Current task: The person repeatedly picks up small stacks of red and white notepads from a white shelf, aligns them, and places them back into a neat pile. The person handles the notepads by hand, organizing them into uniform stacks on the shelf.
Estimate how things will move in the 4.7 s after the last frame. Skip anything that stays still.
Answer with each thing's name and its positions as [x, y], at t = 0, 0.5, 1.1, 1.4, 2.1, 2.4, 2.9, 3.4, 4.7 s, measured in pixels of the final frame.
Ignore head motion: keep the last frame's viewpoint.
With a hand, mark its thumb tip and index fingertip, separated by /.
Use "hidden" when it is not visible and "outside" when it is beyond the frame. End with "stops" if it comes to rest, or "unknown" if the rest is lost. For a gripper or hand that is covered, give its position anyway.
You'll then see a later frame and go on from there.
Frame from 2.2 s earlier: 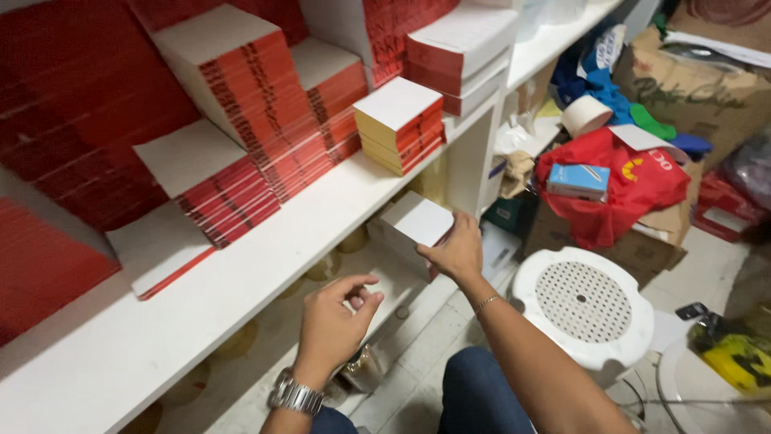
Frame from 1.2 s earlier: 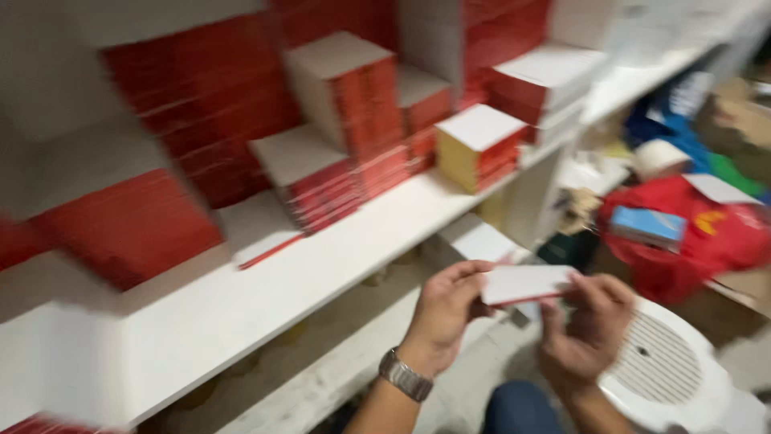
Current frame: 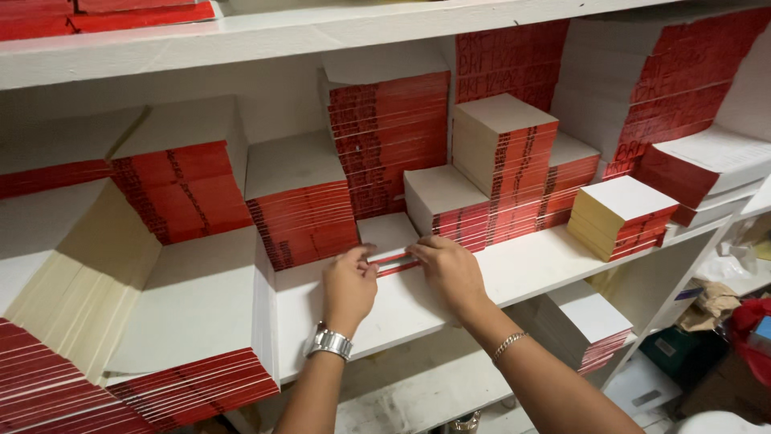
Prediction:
white notepad with red binding: [389, 237] [388, 239] [387, 240] [388, 240] [387, 240] [390, 243] [415, 248] [415, 248] hidden
white notepad with red binding: [595, 316] [595, 316] [595, 316] [595, 316] [595, 316] [595, 316] [595, 316] [591, 318] [419, 237]
left hand: [375, 267]/[374, 249] [376, 274]/[377, 261] [376, 274]/[376, 258] [375, 273]/[379, 262] [373, 275]/[378, 267] [374, 274]/[375, 266] [534, 328]/[536, 318] [580, 368]/[578, 360] [407, 260]/[382, 226]
right hand: [419, 256]/[408, 252] [422, 262]/[414, 260] [421, 263]/[413, 257] [423, 263]/[411, 259] [418, 261]/[412, 265] [438, 272]/[435, 261] [608, 365]/[661, 333] [592, 342]/[641, 322] [465, 279]/[472, 254]

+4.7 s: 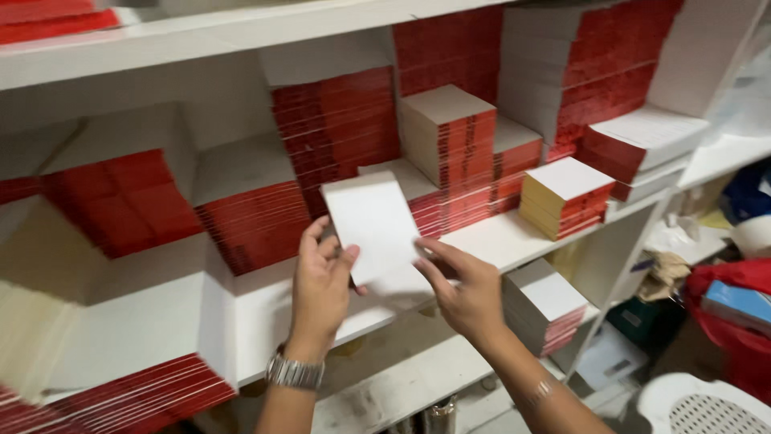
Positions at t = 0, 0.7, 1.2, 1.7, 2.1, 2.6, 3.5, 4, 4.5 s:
white notepad with red binding: [372, 227] [350, 236] [348, 234] [346, 233] [347, 234] [356, 239] stops
white notepad with red binding: [553, 295] [553, 295] [553, 295] [553, 295] [553, 295] [553, 295] [565, 299] [589, 340] [467, 248]
left hand: [355, 248]/[331, 217] [335, 244]/[326, 247] [333, 266]/[333, 252] [331, 268]/[332, 257] [334, 268]/[333, 256] [340, 249]/[337, 240] [541, 326]/[537, 306] [558, 334]/[565, 327] [448, 266]/[409, 216]
right hand: [414, 263]/[419, 238] [386, 255]/[377, 244] [383, 251]/[377, 246] [383, 253]/[376, 248] [384, 257]/[375, 246] [577, 302]/[592, 291] [556, 323]/[604, 303] [565, 360]/[634, 334] [501, 304]/[509, 285]

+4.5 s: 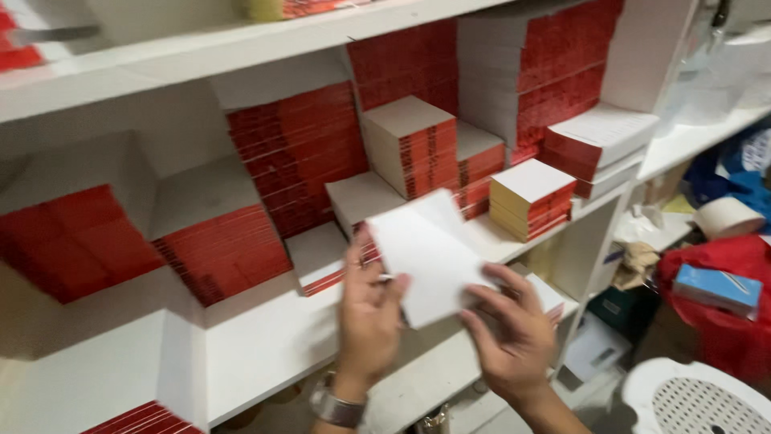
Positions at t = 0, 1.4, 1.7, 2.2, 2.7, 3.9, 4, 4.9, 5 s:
white notepad with red binding: [428, 256] [311, 248] [312, 248] [311, 250] [318, 249] [318, 249] [318, 249] hidden hidden
white notepad with red binding: [545, 293] [545, 293] [545, 293] [545, 293] [545, 293] [550, 333] [557, 346] [316, 237] [319, 236]
left hand: [407, 276]/[366, 228] [305, 289]/[292, 267] [301, 286]/[299, 274] [301, 288]/[300, 279] [347, 263]/[347, 250] [518, 325]/[520, 320] [525, 336]/[522, 325] [280, 247]/[270, 232] [283, 244]/[271, 235]
right hand: [464, 310]/[470, 290] [337, 268]/[330, 264] [339, 271]/[330, 267] [348, 270]/[335, 261] [536, 277]/[581, 252] [538, 350]/[596, 322] [539, 358]/[606, 329] [348, 280]/[348, 251] [346, 272]/[342, 252]

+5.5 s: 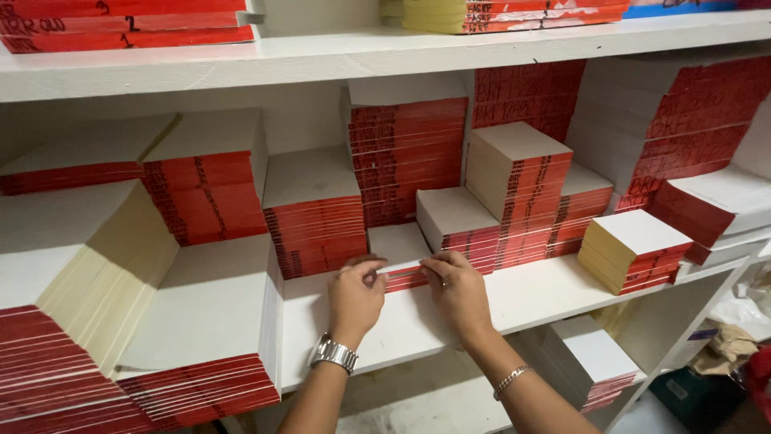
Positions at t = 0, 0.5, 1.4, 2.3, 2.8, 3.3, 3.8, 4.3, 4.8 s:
white notepad with red binding: [601, 354] [601, 354] hidden [601, 355] [647, 405] [586, 307] [404, 236] [397, 241] [398, 244]
left hand: [386, 279]/[383, 262] [382, 278]/[385, 267] [391, 277]/[390, 260] [590, 380]/[583, 359] [619, 399]/[612, 388] [567, 332]/[558, 284] [385, 248]/[369, 237] [389, 270]/[381, 253] [386, 272]/[380, 260]
right hand: [426, 270]/[421, 261] [429, 276]/[422, 268] [603, 327]/[617, 315] [595, 383]/[652, 370] [644, 424]/[712, 414] [635, 375]/[648, 353] [437, 261]/[433, 252] [429, 262]/[425, 258] [431, 266]/[427, 261]

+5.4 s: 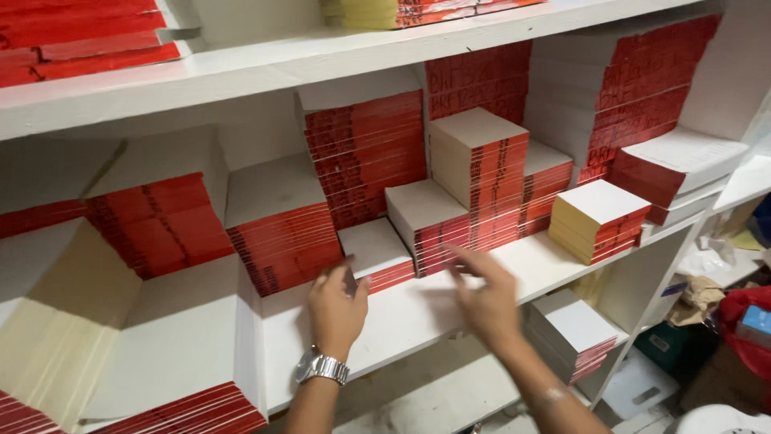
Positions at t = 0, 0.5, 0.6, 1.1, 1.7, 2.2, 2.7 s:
white notepad with red binding: [582, 324] [582, 324] [582, 324] [583, 328] [612, 387] [467, 268] [371, 253]
left hand: [365, 283]/[351, 266] [497, 309]/[494, 298] [533, 326]/[533, 316] [571, 374]/[566, 354] [587, 381]/[587, 370] [458, 298]/[432, 246] [367, 281]/[347, 261]
right hand: [449, 271]/[445, 244] [576, 353]/[614, 344] [572, 363]/[634, 340] [584, 358]/[631, 336] [633, 409]/[665, 381] [518, 316]/[529, 287] [397, 270]/[394, 257]

